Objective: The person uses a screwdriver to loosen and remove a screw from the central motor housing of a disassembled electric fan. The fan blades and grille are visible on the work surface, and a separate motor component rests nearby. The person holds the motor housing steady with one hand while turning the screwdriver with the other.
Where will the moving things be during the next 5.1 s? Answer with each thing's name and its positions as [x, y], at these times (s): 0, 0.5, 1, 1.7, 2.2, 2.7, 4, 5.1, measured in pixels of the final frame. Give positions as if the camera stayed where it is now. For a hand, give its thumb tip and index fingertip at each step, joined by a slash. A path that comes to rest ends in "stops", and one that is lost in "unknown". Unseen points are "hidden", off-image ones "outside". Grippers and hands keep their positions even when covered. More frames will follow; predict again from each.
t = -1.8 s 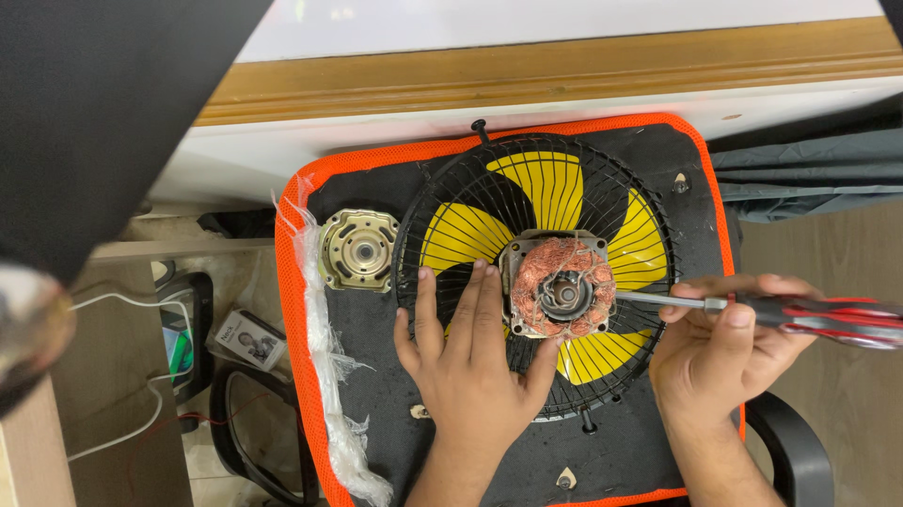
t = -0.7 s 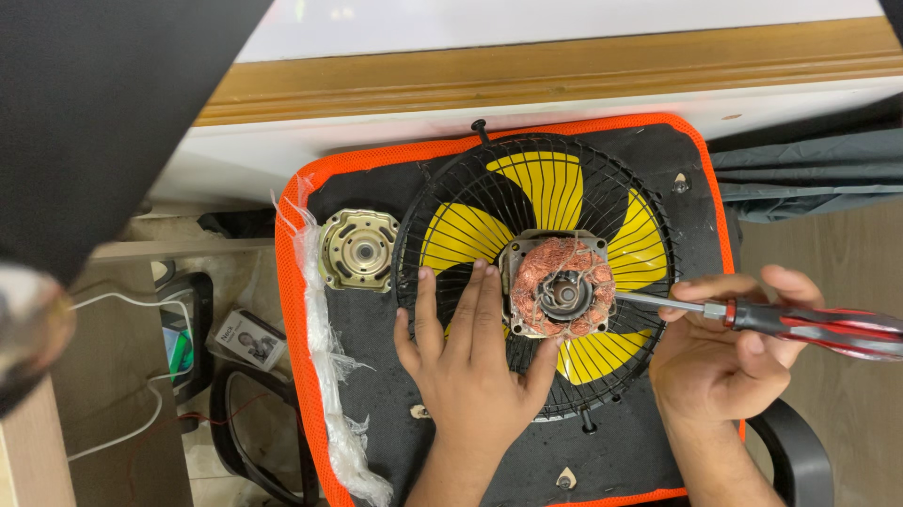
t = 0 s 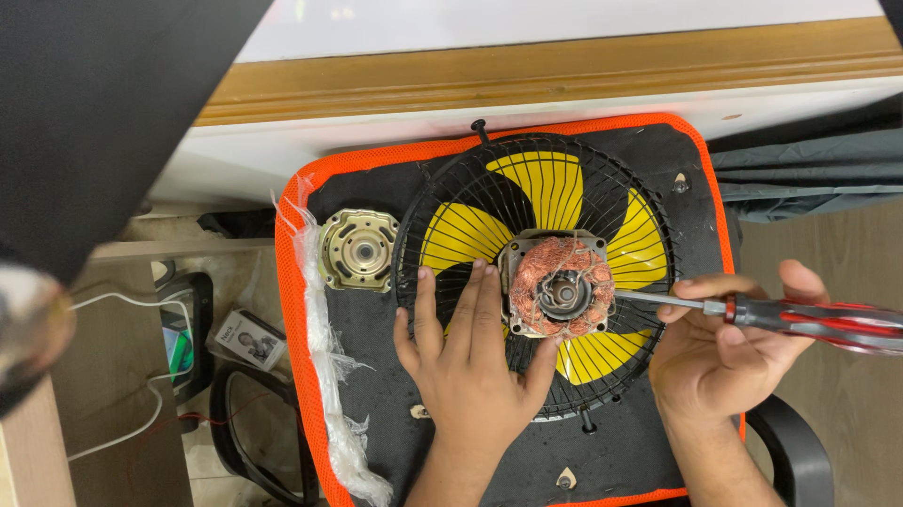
right hand: [732, 320]/[782, 275] [747, 316]/[766, 292] [762, 323]/[765, 297] [734, 317]/[752, 292] [730, 318]/[741, 301] [729, 307]/[747, 297] [732, 321]/[760, 286] [725, 313]/[751, 292]

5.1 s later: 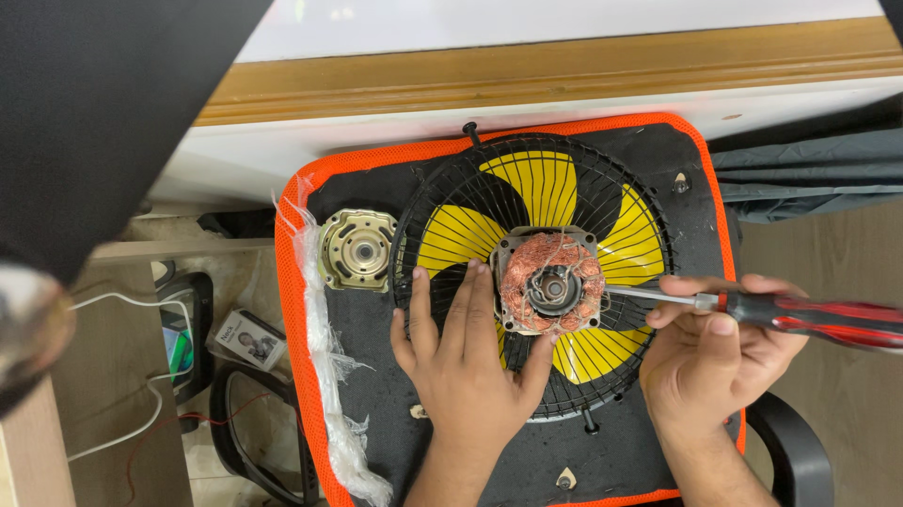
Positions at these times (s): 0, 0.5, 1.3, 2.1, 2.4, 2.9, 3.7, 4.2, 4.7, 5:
red and black screwdriver: [762, 308] [762, 325] stops
right hand: [725, 313]/[750, 292] [735, 323]/[750, 294] [734, 317]/[752, 296] [727, 316]/[746, 303] [736, 328]/[757, 293] [729, 316]/[751, 300] [749, 347]/[754, 298] [744, 326]/[751, 292] [735, 315]/[749, 297] [756, 338]/[758, 291]

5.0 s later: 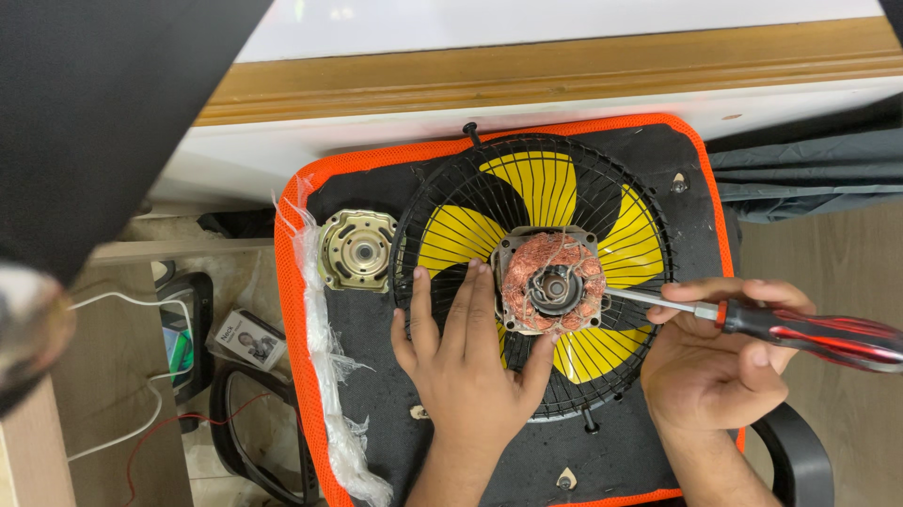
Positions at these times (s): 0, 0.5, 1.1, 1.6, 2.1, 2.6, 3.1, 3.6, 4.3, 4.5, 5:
right hand: [755, 337]/[756, 290] [733, 314]/[747, 299] [719, 326]/[751, 294] [711, 318]/[747, 297] [714, 310]/[752, 290] [753, 336]/[757, 284] [742, 320]/[752, 295] [744, 327]/[764, 303] [736, 319]/[751, 304] stops

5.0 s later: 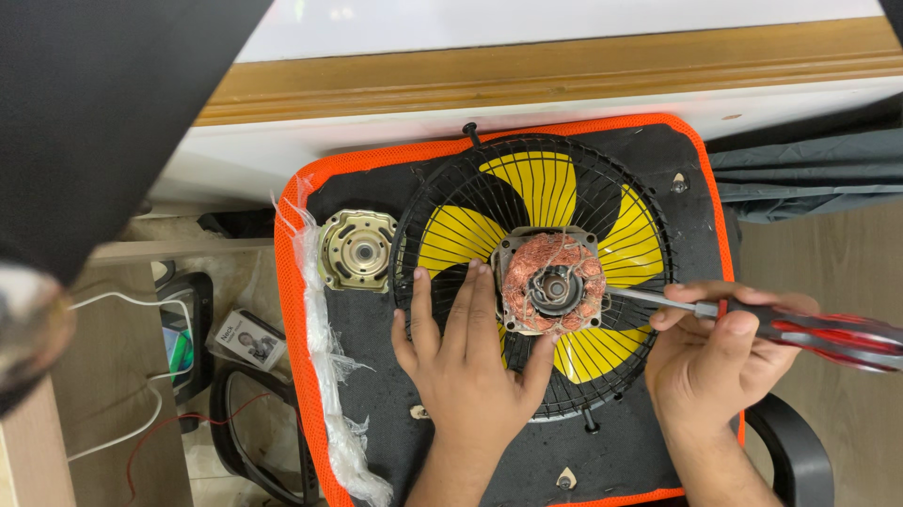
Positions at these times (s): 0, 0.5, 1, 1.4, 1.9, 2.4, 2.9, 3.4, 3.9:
red and black screwdriver: [759, 321] [751, 315] [762, 333] [743, 340] [741, 340] [731, 338] [734, 318] [768, 329] [732, 319]
left hand: [547, 328]/[481, 268] [544, 327]/[478, 268] [543, 327]/[478, 268] [544, 328]/[478, 269] [544, 327]/[479, 268] [542, 327]/[478, 268] [534, 338]/[468, 276] [415, 307]/[393, 271] [452, 304]/[420, 276]
right hand: [742, 318]/[744, 301] [749, 325]/[735, 303] [772, 340]/[753, 319] [731, 348]/[732, 317] [721, 348]/[721, 327] [742, 359]/[718, 317] [767, 344]/[724, 319] [809, 363]/[772, 324] [770, 342]/[731, 306]

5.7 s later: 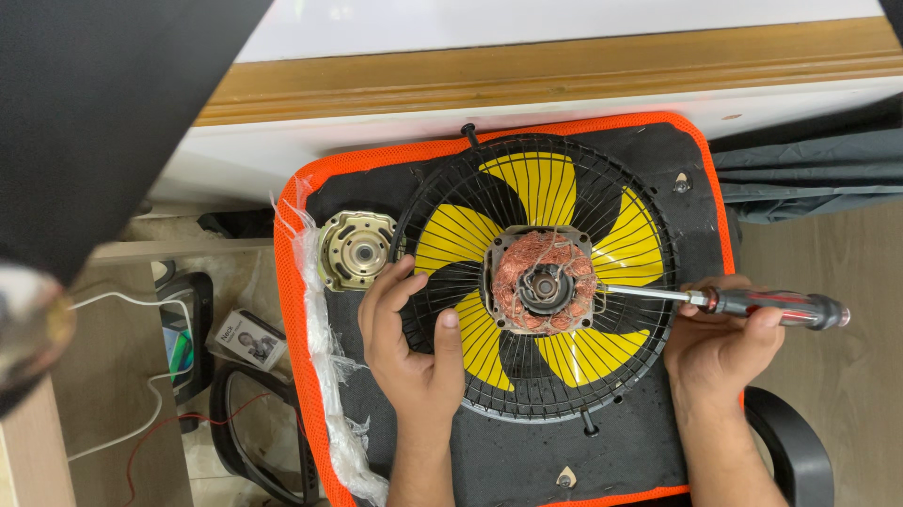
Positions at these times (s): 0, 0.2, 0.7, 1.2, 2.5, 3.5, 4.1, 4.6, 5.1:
red and black screwdriver: [731, 301] [734, 302] [714, 306] [714, 300] [716, 305] [719, 308] [716, 309] [720, 319] [717, 307]
right hand: [775, 326]/[719, 313] [775, 325]/[731, 287] [765, 328]/[707, 315] [756, 324]/[718, 299] [770, 332]/[717, 306] [759, 336]/[722, 311] [766, 334]/[720, 306] [746, 342]/[738, 315] [759, 336]/[730, 311]

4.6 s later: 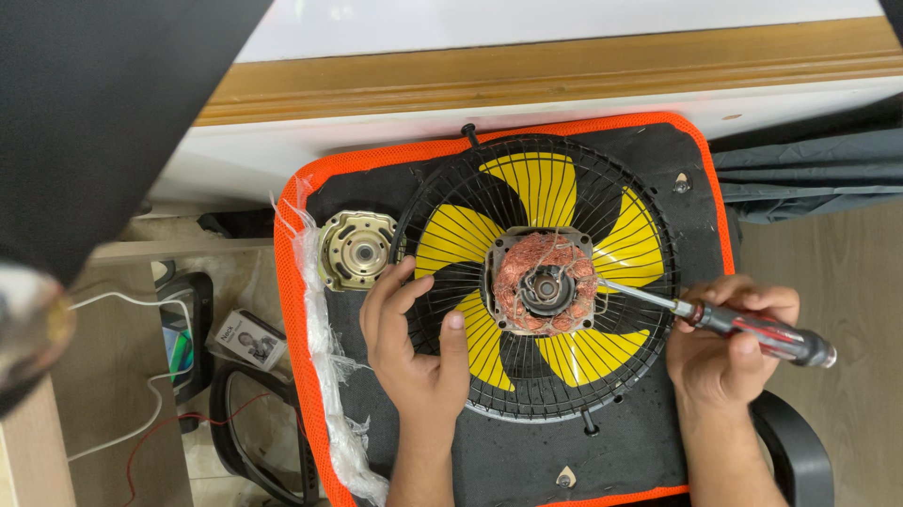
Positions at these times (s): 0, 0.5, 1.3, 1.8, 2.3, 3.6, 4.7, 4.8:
red and black screwdriver: [721, 320] [718, 307] [722, 297] [718, 306] [721, 306] [740, 337] [743, 399] [746, 393]
left hand: [457, 310]/[429, 280] [458, 308]/[429, 281] [458, 309]/[429, 282] [458, 308]/[429, 281] [457, 309]/[428, 279] [458, 307]/[429, 280] [489, 323]/[452, 287] [498, 326]/[463, 288]
right hand: [747, 343]/[739, 316] [760, 337]/[731, 312] [771, 332]/[738, 292] [763, 336]/[725, 316] [755, 337]/[726, 316] [780, 365]/[788, 334] [812, 436]/[846, 387] [790, 425]/[837, 377]

